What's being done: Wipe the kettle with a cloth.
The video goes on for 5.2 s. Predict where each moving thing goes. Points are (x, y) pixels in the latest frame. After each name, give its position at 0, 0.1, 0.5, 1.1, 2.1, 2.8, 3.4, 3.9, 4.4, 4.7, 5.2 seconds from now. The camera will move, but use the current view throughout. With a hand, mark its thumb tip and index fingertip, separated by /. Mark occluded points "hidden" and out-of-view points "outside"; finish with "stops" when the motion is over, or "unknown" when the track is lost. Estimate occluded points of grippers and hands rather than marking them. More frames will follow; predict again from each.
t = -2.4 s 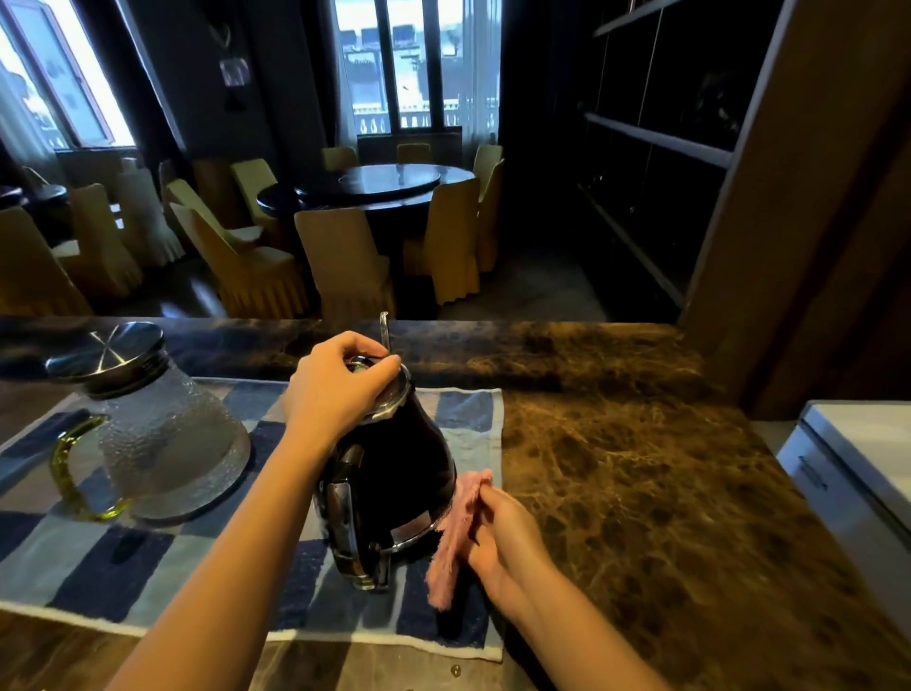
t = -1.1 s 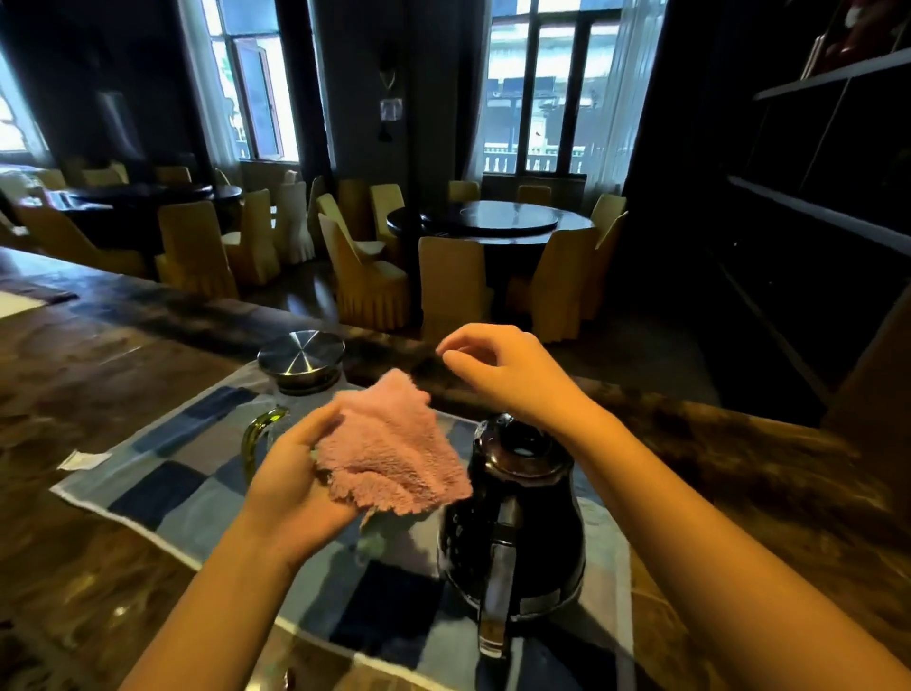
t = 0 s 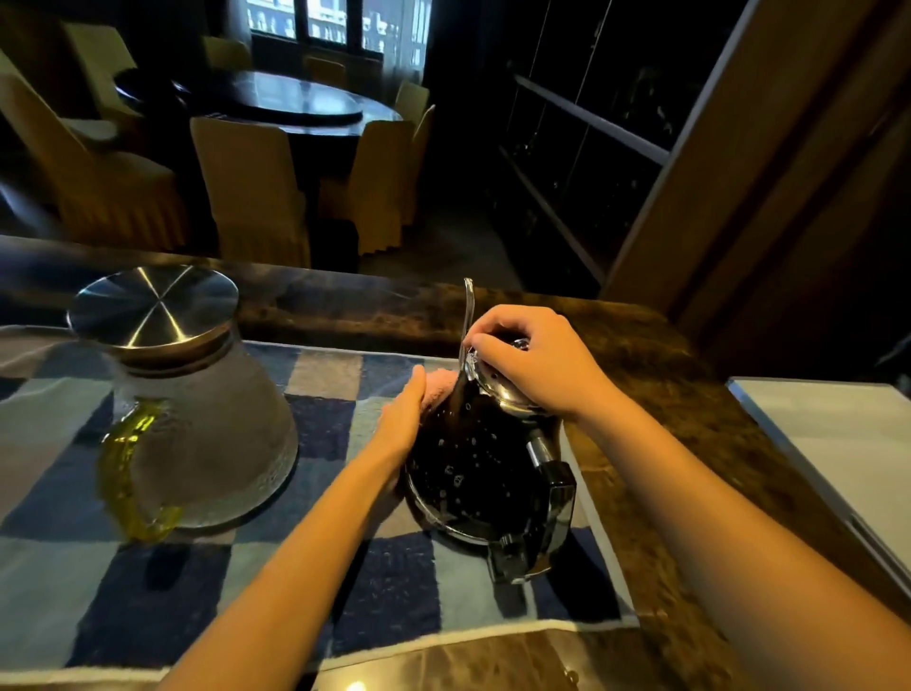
pink and green cloth: (438, 386) (445, 380) (441, 379) (390, 477) (447, 396) (457, 427) (464, 438) (454, 425) (461, 392) (449, 442) (432, 394)
black gooseneck kettle: (487, 459) (486, 460) (500, 461) (499, 459) (501, 460) (506, 463) (512, 461) (499, 458) (496, 459) (498, 457) (488, 462)
left hand: (430, 364)/(473, 384) (443, 348)/(477, 375) (478, 372)/(489, 337) (432, 410)/(447, 385) (420, 358)/(462, 347) (459, 396)/(419, 355) (519, 472)/(457, 360) (454, 377)/(469, 353) (460, 350)/(474, 349) (468, 405)/(453, 395) (445, 386)/(446, 388)

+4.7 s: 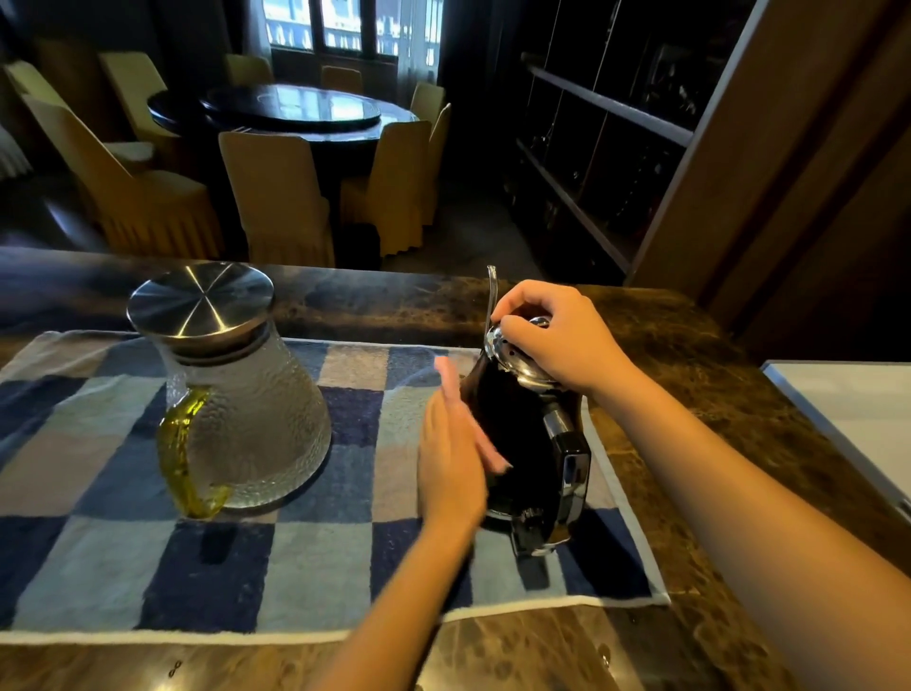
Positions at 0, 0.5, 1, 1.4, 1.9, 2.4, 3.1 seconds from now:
pink and green cloth: (474, 425) (457, 381) (470, 367) (440, 398) (469, 509) (555, 484) (546, 463)
black gooseneck kettle: (522, 435) (512, 440) (512, 436) (527, 435) (541, 431) (552, 428) (558, 430)
left hand: (491, 388)/(476, 380) (469, 372)/(470, 375) (504, 347)/(509, 349) (445, 381)/(456, 391) (452, 490)/(481, 501) (532, 407)/(557, 418) (527, 377)/(525, 426)

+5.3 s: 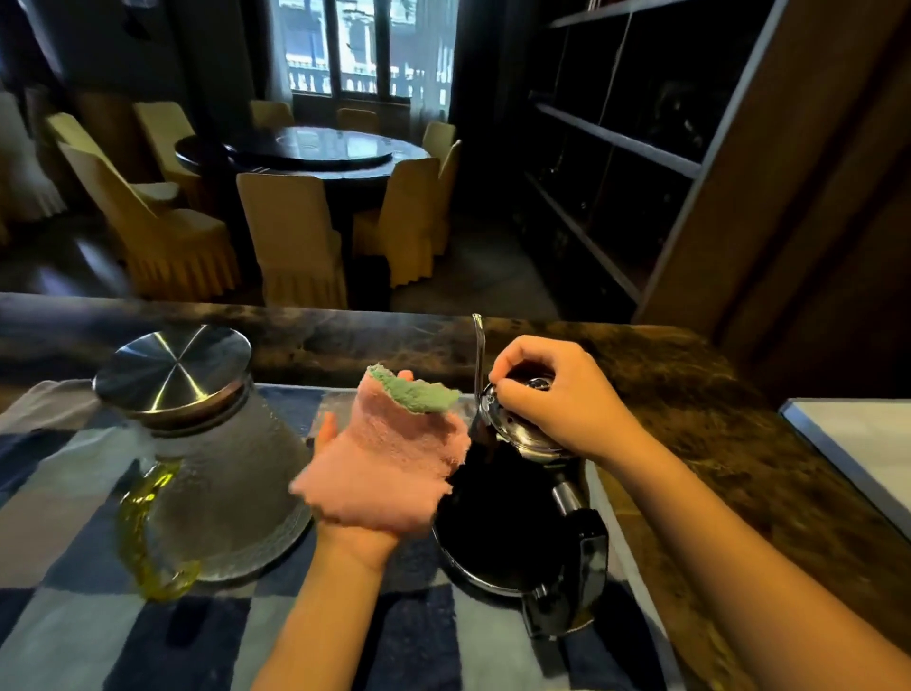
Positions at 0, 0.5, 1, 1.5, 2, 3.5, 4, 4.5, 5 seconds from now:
pink and green cloth: hidden hidden (480, 489) (467, 518) (451, 446) (480, 388) (480, 324) (461, 439) (464, 424)
black gooseneck kettle: (518, 506) (513, 507) (526, 502) (518, 508) (511, 505) (504, 485) (506, 483) (508, 495) (503, 495)

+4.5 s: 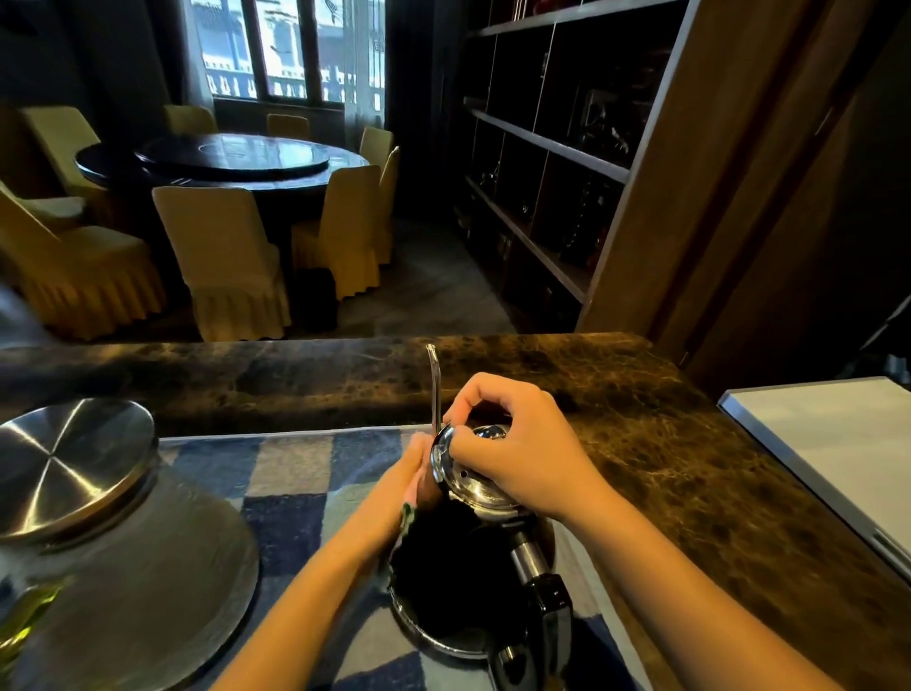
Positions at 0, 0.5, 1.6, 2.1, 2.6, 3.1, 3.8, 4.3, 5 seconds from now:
pink and green cloth: (419, 484) (420, 469) (453, 569) (452, 603) (451, 634) (426, 574) (401, 501) (443, 523) (550, 578)
black gooseneck kettle: (473, 558) (467, 563) (490, 572) (510, 568) (525, 568) (525, 570) (529, 578) (545, 577) (607, 611)
left hand: (462, 445)/(485, 446) (476, 436)/(488, 429) (412, 489)/(424, 447) unknown
right hand: (449, 434)/(446, 420) (452, 436)/(449, 424) (446, 428)/(446, 426) (437, 418)/(436, 429) (434, 414)/(430, 428) (435, 419)/(432, 385) (479, 357)/(439, 395) (497, 351)/(455, 388) (595, 350)/(501, 401)

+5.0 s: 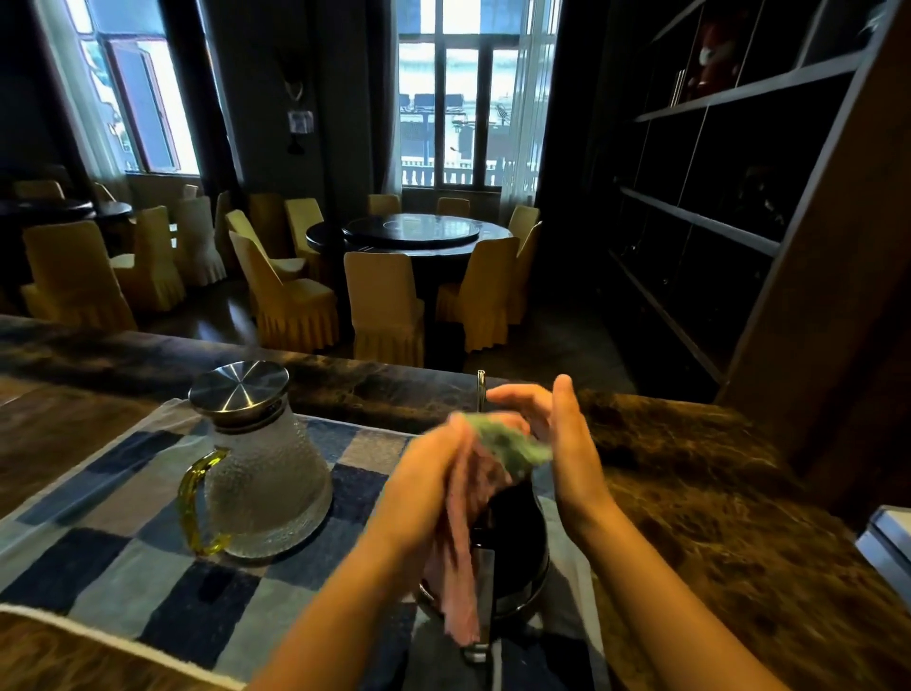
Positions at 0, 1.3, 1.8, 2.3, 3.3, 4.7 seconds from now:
pink and green cloth: (470, 506) (508, 419) (520, 451) (493, 452) (489, 403) (537, 524)
black gooseneck kettle: (505, 541) (478, 520) (473, 527) (469, 527) (483, 523) (485, 528)
left hand: (472, 409)/(523, 419) (503, 454)/(470, 384) (507, 464)/(488, 400) (489, 466)/(474, 399) (494, 460)/(482, 402) (519, 477)/(493, 417)
right hand: (556, 368)/(486, 398) (520, 436)/(500, 427) (523, 461)/(510, 434) (502, 463)/(489, 445) (505, 409)/(480, 410) (549, 483)/(528, 461)

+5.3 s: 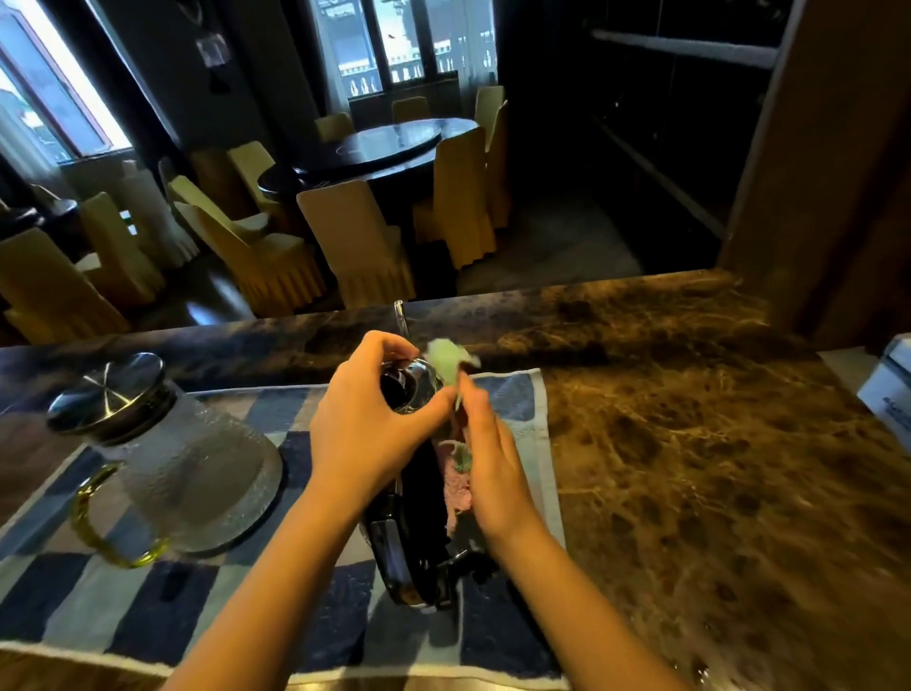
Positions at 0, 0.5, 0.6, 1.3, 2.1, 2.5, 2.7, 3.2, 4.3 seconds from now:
pink and green cloth: (453, 442) (460, 394) (458, 426) (463, 417) (441, 400) (473, 432) (434, 421) (465, 475) (410, 481)
black gooseneck kettle: (416, 499) (423, 494) (425, 488) (411, 489) (396, 497) (402, 495) (404, 494) (394, 489) (383, 490)
left hand: (461, 387)/(419, 351) (458, 401)/(421, 372) (454, 403)/(414, 383) (437, 414)/(403, 389) (438, 411)/(404, 388) (437, 412)/(404, 388) (436, 409)/(402, 388) (441, 405)/(402, 387) (424, 384)/(400, 387)
right hand: (468, 385)/(445, 363) (462, 412)/(446, 385) (450, 377)/(420, 370) (473, 418)/(464, 403) (442, 403)/(429, 371) (470, 450)/(469, 435) (447, 381)/(425, 359) (490, 400)/(444, 414) (422, 402)/(419, 349)

